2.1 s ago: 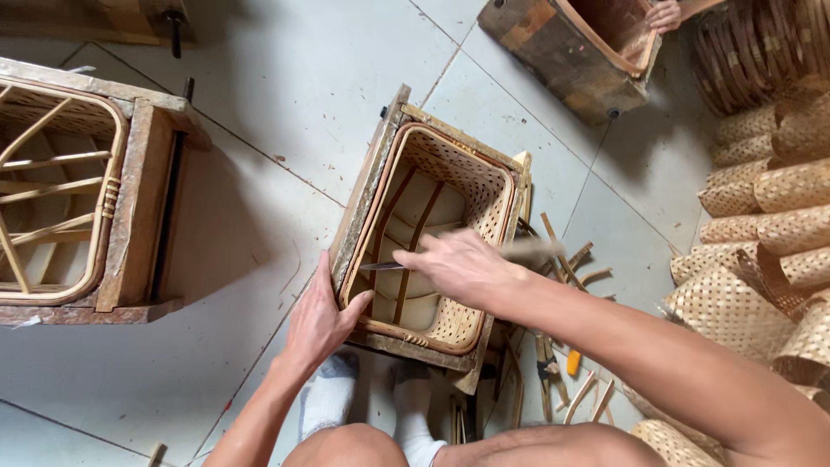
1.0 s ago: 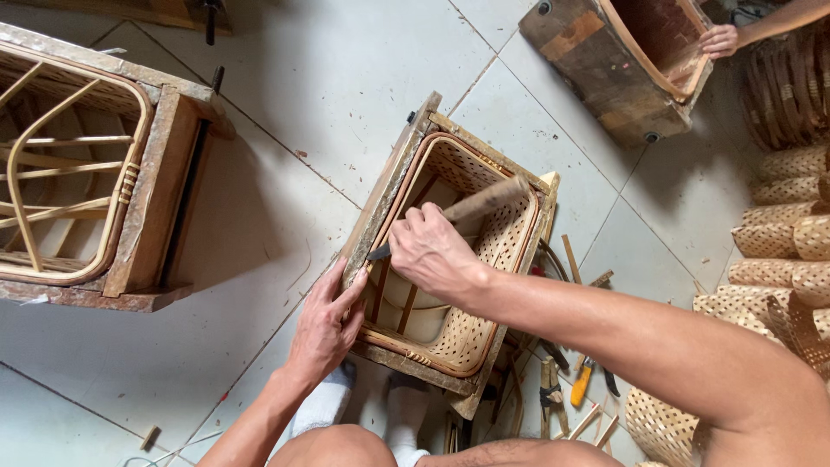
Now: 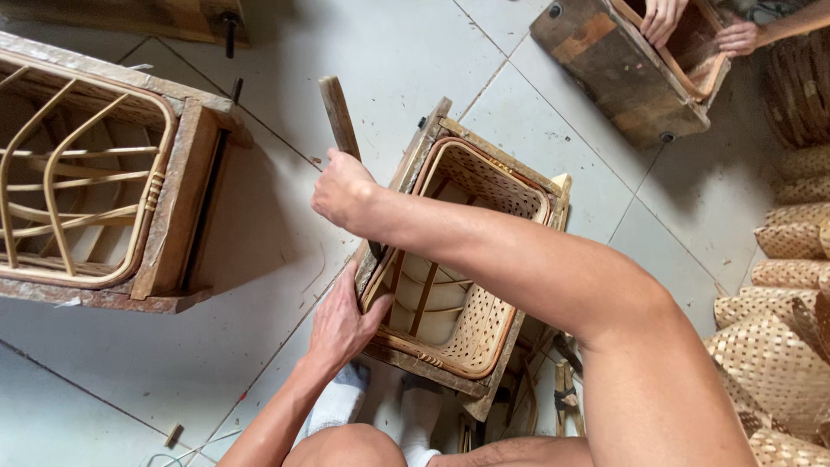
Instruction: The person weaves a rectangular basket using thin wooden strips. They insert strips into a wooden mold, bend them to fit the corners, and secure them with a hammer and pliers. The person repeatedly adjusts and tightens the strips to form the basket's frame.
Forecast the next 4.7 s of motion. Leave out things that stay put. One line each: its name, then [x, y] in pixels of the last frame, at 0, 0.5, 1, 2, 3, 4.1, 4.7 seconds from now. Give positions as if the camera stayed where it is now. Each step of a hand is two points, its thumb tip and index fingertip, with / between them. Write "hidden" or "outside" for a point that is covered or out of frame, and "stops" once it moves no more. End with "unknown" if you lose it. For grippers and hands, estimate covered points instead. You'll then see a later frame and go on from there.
wooden mold holding a woven rectangular basket: [460, 259] [455, 256] [454, 251] [445, 254] [471, 250] [439, 245] [417, 233]
knife with a long wooden handle: [353, 169] [381, 162] [621, 359] outside [448, 461] [659, 390] [533, 440]
left hand: [380, 301]/[350, 258] [368, 298]/[346, 264] [376, 297]/[354, 256] [412, 382]/[412, 338] [412, 271]/[394, 210] [367, 276]/[388, 271] [427, 361]/[423, 318]
right hand: [343, 208]/[352, 206] [384, 205]/[396, 191] [571, 281]/[571, 238] [511, 425]/[510, 390] [405, 404]/[408, 367] [618, 342]/[628, 295] [504, 419]/[499, 381]

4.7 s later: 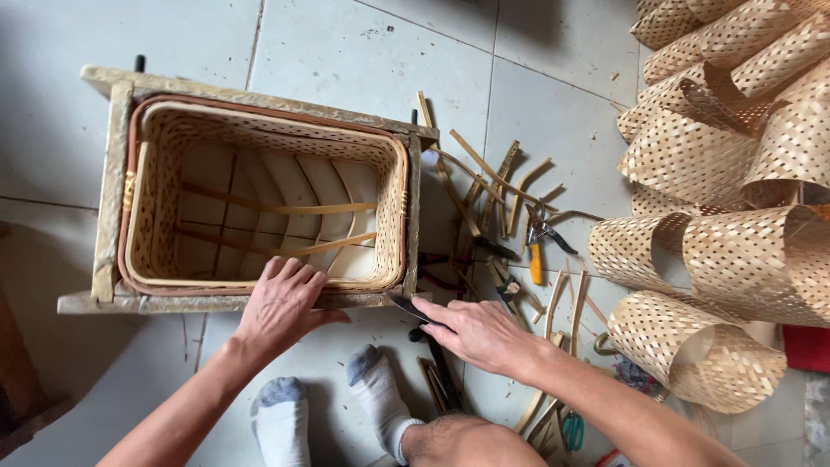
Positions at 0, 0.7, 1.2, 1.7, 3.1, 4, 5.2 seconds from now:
wooden mold holding a woven rectangular basket: [263, 201] [261, 205] [262, 207] [263, 199] [283, 190] [294, 192] [305, 229]
knife with a long wooden handle: [467, 337] [475, 299] [453, 352] [493, 343] hidden hidden hidden
left hand: [343, 318]/[322, 279] [360, 296]/[355, 289] [358, 294]/[351, 292] [366, 312]/[354, 285] [202, 174]/[125, 161] [206, 176]/[143, 143] [208, 145]/[144, 125]
right hand: [429, 333]/[415, 300] [430, 305]/[421, 298] [423, 335]/[415, 302] [462, 333]/[455, 302] [423, 226]/[443, 254] [432, 286]/[434, 263] [300, 123]/[296, 95]

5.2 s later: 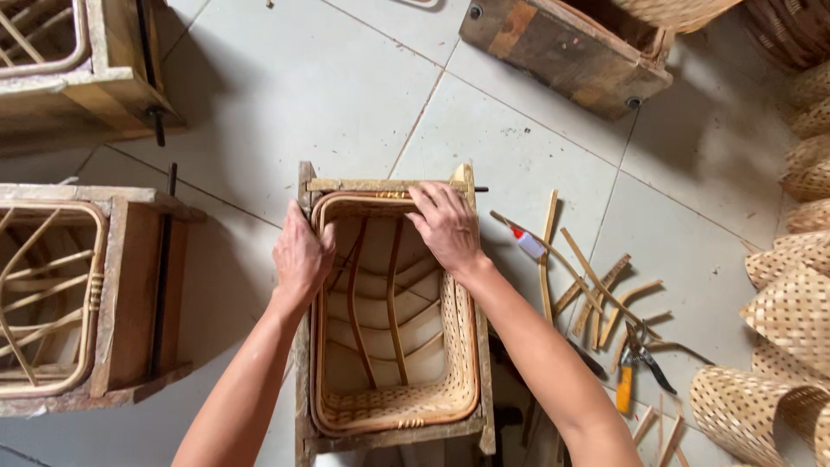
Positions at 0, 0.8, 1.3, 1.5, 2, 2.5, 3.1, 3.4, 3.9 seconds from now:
wooden mold holding a woven rectangular basket: [392, 315] [400, 310] [395, 314] [394, 311] [392, 313] [392, 313] [393, 309] [386, 298] [388, 299]
left hand: [331, 226]/[289, 204] [353, 213]/[343, 179] [373, 207]/[393, 198] [375, 208]/[395, 192] [377, 211]/[393, 196] [388, 209]/[394, 198] [376, 206]/[393, 196] [379, 203]/[394, 192] [382, 199]/[389, 190]
right hand: [410, 219]/[413, 195] [416, 202]/[415, 194] [456, 218]/[470, 209] [455, 214]/[477, 195] [453, 205]/[454, 194] [450, 208]/[453, 194] [516, 220]/[526, 207] [586, 277]/[593, 265] [510, 262]/[526, 251]

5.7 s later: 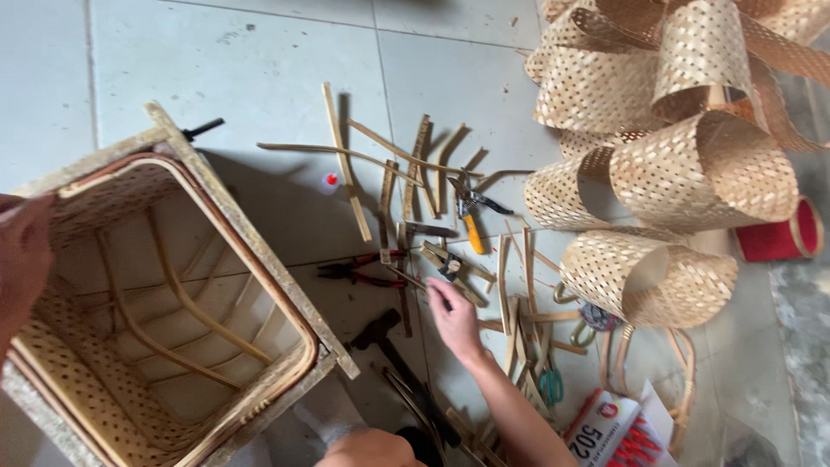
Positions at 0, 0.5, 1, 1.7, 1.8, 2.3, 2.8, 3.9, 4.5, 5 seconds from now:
wooden mold holding a woven rectangular basket: [158, 311] [166, 316] [191, 311] [161, 318] [166, 314] [183, 308] [166, 314] [150, 320] [161, 318] [160, 316]
dark metal hammer: [399, 366] [398, 369] [429, 339] [420, 347] stops
pruning shears with yellow and black handles: [471, 210] [471, 210] [471, 210] [471, 210] [470, 205] [466, 233] [90, 262] [94, 278] [79, 259] [96, 254]
left hand: [56, 213]/[58, 209] [325, 373]/[329, 364] [336, 384]/[345, 375] [42, 220]/[51, 205] [47, 217]/[55, 199] [72, 211]/[78, 196] [65, 211]/[71, 193] [54, 219]/[46, 193] [67, 230]/[69, 197] [66, 229]/[69, 194]
right hand: [435, 293]/[434, 279] [421, 401]/[430, 380] [462, 365]/[472, 348] [469, 239]/[501, 190] [472, 233]/[502, 193] [503, 232]/[491, 228] [321, 258]/[310, 218] [159, 297]/[183, 306] [140, 283]/[161, 275] [151, 280]/[161, 277]

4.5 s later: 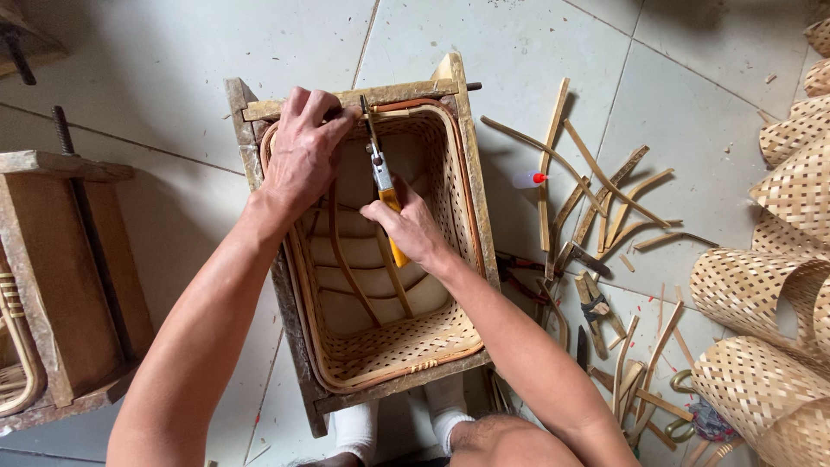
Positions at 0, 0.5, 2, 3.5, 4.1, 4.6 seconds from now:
pruning shears with yellow and black handles: [384, 182] [386, 180] [611, 273] stops
left hand: [335, 136]/[357, 110] [337, 135]/[360, 108] [355, 149]/[354, 110] [360, 155]/[364, 140] [364, 147]/[358, 144] [356, 157]/[343, 156]
right hand: [366, 209]/[376, 207] [371, 209]/[378, 209] [361, 119]/[368, 139] [375, 129]/[378, 145] [439, 169]/[465, 151] [487, 327]/[497, 329]

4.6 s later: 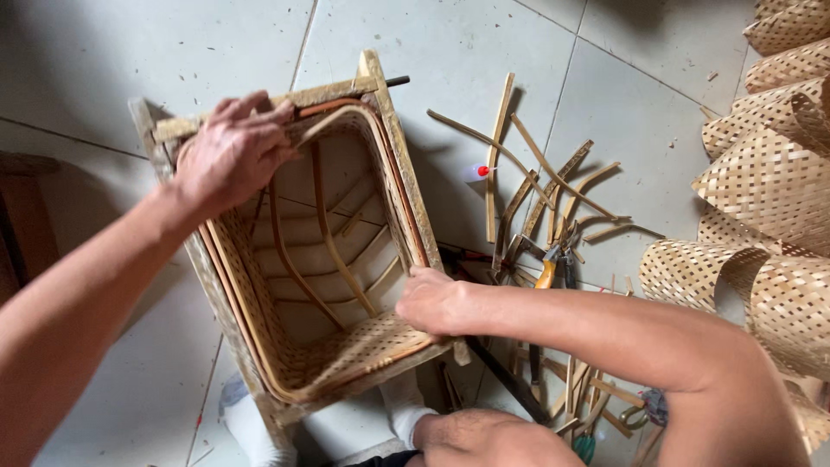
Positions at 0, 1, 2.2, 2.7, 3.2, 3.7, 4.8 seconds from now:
wooden mold holding a woven rectangular basket: [305, 249] [304, 252] [287, 238] [299, 240] [302, 245] [300, 242] [296, 248]
dark metal hammer: [499, 374] [499, 374] hidden [498, 360] [437, 380] [472, 378] [500, 315]
left hand: [289, 155]/[277, 155] [285, 156]/[276, 153] [263, 151]/[254, 144] [278, 145]/[269, 143] stops
right hand: [431, 326]/[440, 327] [405, 348]/[414, 339] [488, 338]/[493, 323] [491, 360]/[498, 351] [417, 398]/[407, 368] [459, 379]/[455, 352] [470, 323]/[479, 304]

